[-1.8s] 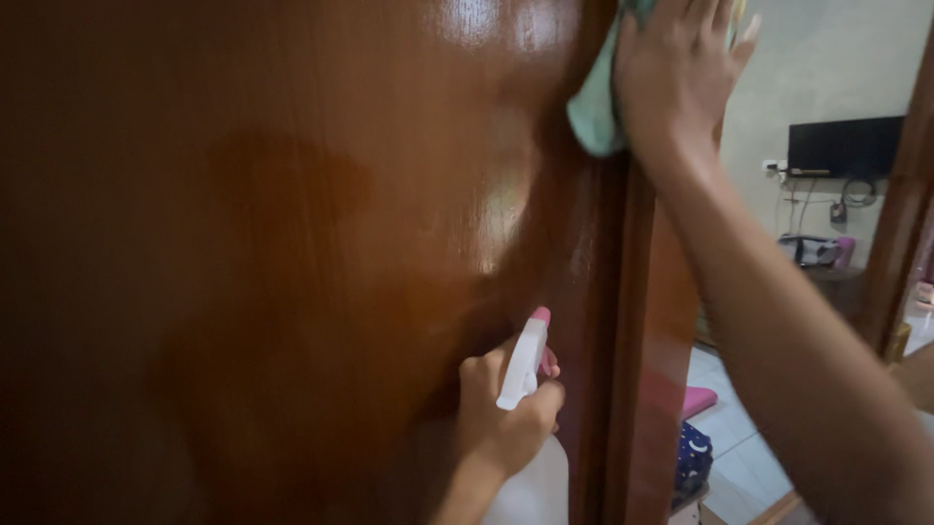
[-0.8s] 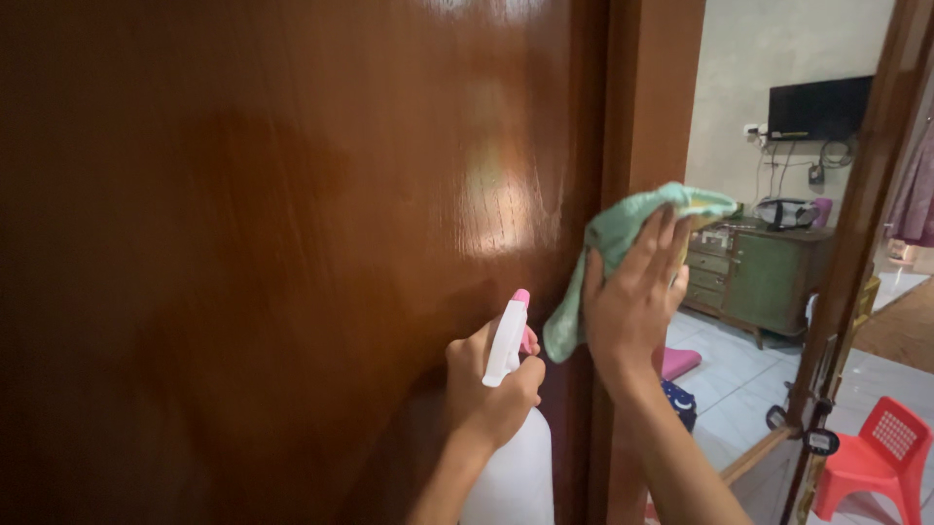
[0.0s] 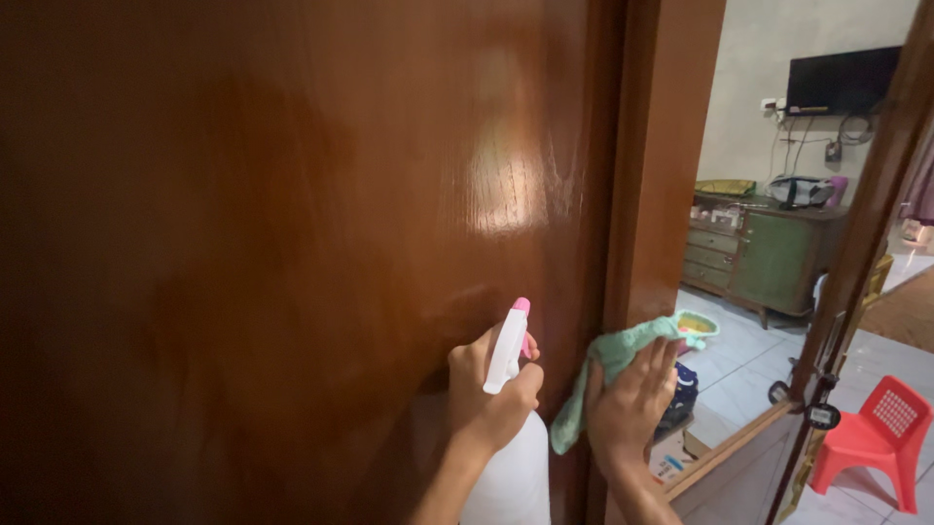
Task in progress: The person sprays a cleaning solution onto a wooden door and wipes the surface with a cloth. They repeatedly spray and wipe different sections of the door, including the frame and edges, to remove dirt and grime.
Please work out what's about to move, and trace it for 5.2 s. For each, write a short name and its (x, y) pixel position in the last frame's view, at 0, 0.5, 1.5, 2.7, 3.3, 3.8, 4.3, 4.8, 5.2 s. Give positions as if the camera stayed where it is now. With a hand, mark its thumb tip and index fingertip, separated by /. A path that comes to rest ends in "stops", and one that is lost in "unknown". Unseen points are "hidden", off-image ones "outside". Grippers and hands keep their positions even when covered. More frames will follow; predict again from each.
green and yellow cloth: (620, 357) (619, 404) (630, 368) (636, 240) (621, 412) (628, 481) (623, 480) (611, 408) (620, 279)
white spray bottle with pink nozzle: (509, 452) (507, 458) (510, 469) (537, 518) outside outside outside outside outside
left hand: (524, 366)/(532, 355) (522, 370)/(529, 361) (520, 384)/(529, 371) (544, 478)/(554, 454) outside/(575, 514) (590, 517)/(590, 504) (589, 523)/(584, 507) outside/(570, 515) (573, 523)/(570, 495)
right hand: (596, 361)/(656, 340) (590, 409)/(654, 389) (595, 368)/(670, 341) (601, 244)/(688, 202) (587, 412)/(655, 391) (591, 503)/(621, 475) (590, 504)/(619, 477) (580, 403)/(651, 377) (589, 276)/(668, 241)

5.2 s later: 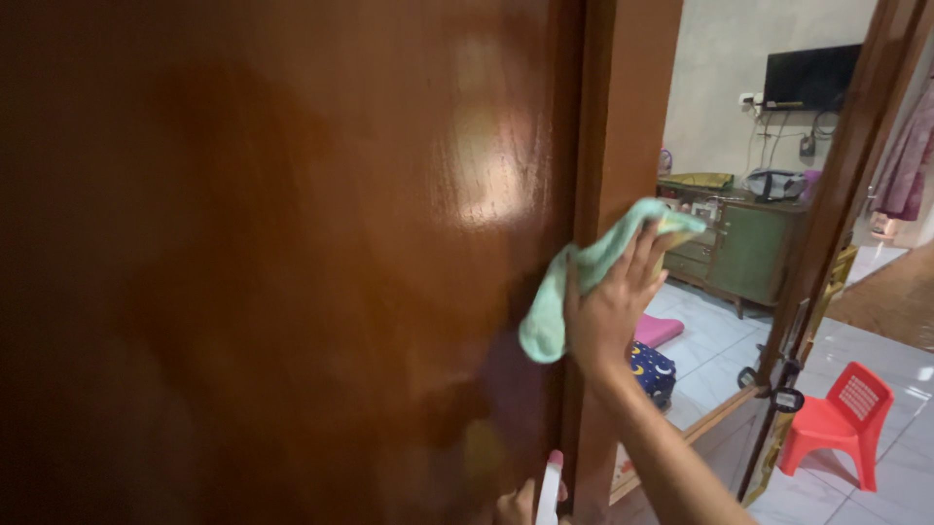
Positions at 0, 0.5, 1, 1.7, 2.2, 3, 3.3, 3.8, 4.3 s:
green and yellow cloth: (598, 262) (602, 190) (604, 273) (597, 400) (592, 454) (585, 480) (589, 486) (588, 458) (592, 352)
white spray bottle with pink nozzle: (547, 503) (529, 496) (528, 497) (520, 514) outside outside (508, 524) (505, 513) (501, 500)
left hand: (555, 498)/(553, 472) (536, 483)/(538, 459) (533, 497)/(538, 462) (533, 513)/(532, 494) outside/(527, 511) outside/(523, 485) (510, 506)/(518, 484) (509, 517)/(513, 481) (507, 499)/(510, 449)
right hand: (569, 260)/(642, 226) (569, 188)/(649, 144) (576, 270)/(647, 238) (568, 395)/(635, 371) (564, 459)/(623, 436) (553, 489)/(615, 457) (556, 490)/(624, 458) (554, 466)/(617, 436) (563, 344)/(638, 316)

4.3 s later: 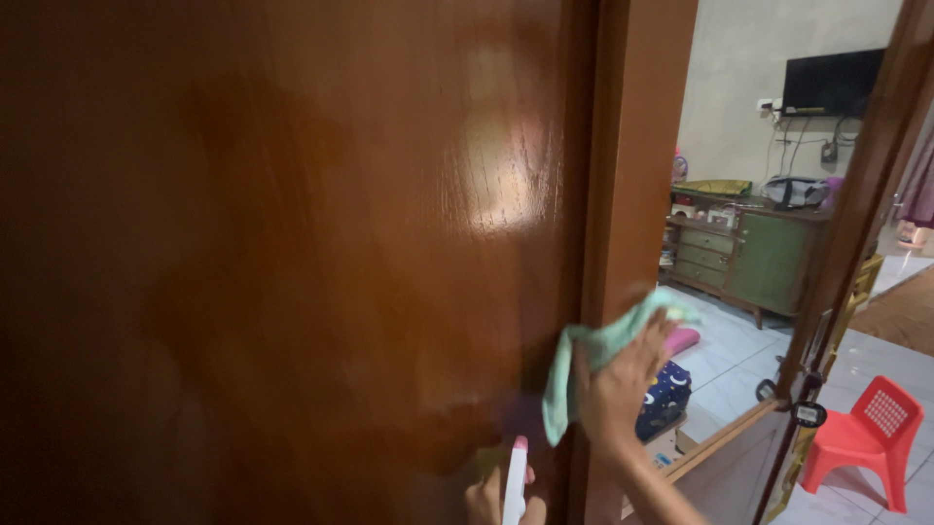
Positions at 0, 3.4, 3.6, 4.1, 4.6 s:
green and yellow cloth: (606, 347) hidden outside (640, 1) (638, 127)
white spray bottle with pink nozzle: (514, 496) (527, 351) (519, 331) (544, 325) (537, 323)
left hand: (520, 495)/(523, 445) (536, 314)/(540, 298) (543, 294)/(547, 277) (546, 245)/(551, 241) (548, 224)/(551, 225)

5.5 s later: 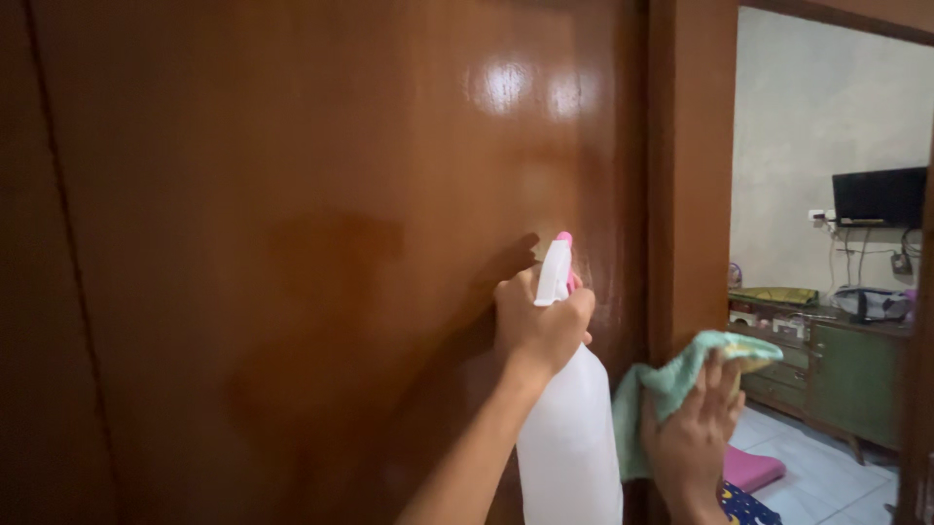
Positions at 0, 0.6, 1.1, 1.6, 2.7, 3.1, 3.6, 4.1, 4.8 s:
green and yellow cloth: (679, 386) (681, 364) (676, 206) (667, 115) outside outside (649, 28) (663, 114) (682, 244)
white spray bottle with pink nozzle: (566, 405) (568, 391) (572, 372) (573, 342) (558, 293) (552, 290) (556, 309) (564, 328) (580, 399)
left hand: (576, 290)/(579, 297) (578, 286)/(585, 294) (576, 281)/(582, 290) (575, 247)/(583, 268) (557, 216)/(567, 224) (556, 208)/(564, 220) (561, 221)/(569, 236) (572, 229)/(576, 244) (586, 305)/(588, 310)
right hand: (644, 389)/(707, 357) (650, 364)/(715, 328) (646, 209)/(718, 155) (636, 117)/(709, 58) outside outside (627, 30)/outside (640, 114)/(713, 54) (654, 241)/(722, 194)

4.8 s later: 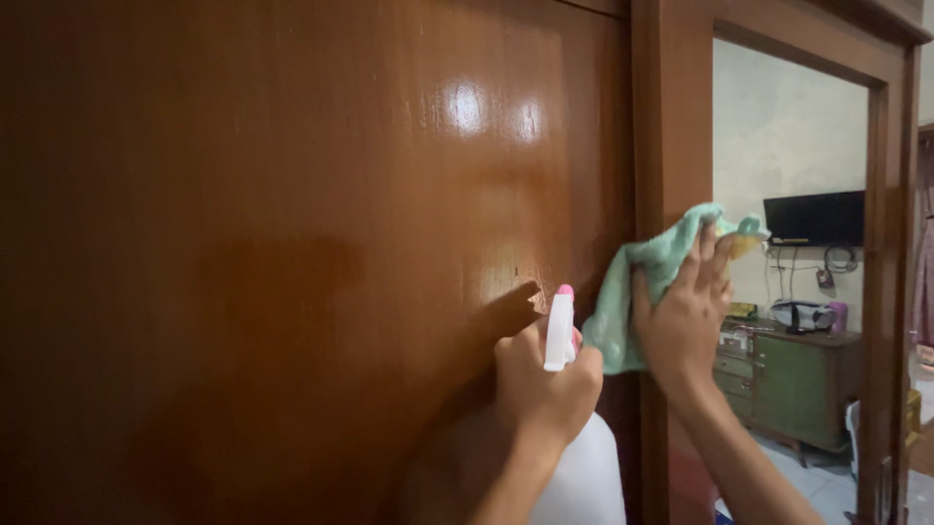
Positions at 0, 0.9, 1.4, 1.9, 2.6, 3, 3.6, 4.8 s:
green and yellow cloth: (664, 277) (677, 348) (684, 417) (682, 444) (663, 330) (647, 224) (625, 79) hidden
white spray bottle with pink nozzle: (576, 455) (585, 487) (585, 487) (585, 486) (578, 484) (566, 485) (549, 466) (502, 369)
left hand: (577, 350)/(579, 355) (584, 382)/(585, 384) (584, 384)/(586, 381) (584, 384)/(585, 379) (580, 391)/(580, 389) (570, 395)/(570, 393) (549, 396)/(557, 384) (519, 251)/(495, 263)
right hand: (636, 274)/(702, 227) (644, 353)/(708, 313) (646, 426)/(704, 388) (645, 449)/(703, 412) (638, 324)/(697, 282) (627, 216)/(690, 165) (602, 84)/(667, 16) unknown

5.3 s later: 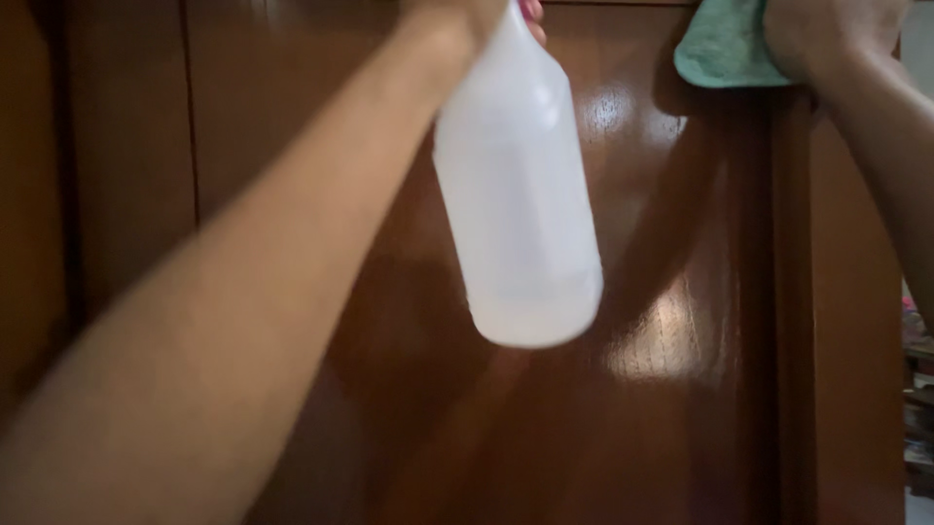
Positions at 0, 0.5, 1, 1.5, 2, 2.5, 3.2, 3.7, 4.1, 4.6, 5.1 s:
green and yellow cloth: (737, 36) outside outside outside outside outside outside outside outside outside outside
white spray bottle with pink nozzle: (518, 168) (442, 104) (448, 68) (444, 66) (441, 56) (432, 81) (338, 80) (322, 95) (287, 108) (257, 139) (245, 130)
left hand: (507, 5)/(516, 30) outside outside outside outside outside outside outside outside outside outside
right hand: outside/(800, 23) outside outside outside outside outside outside outside outside outside outside

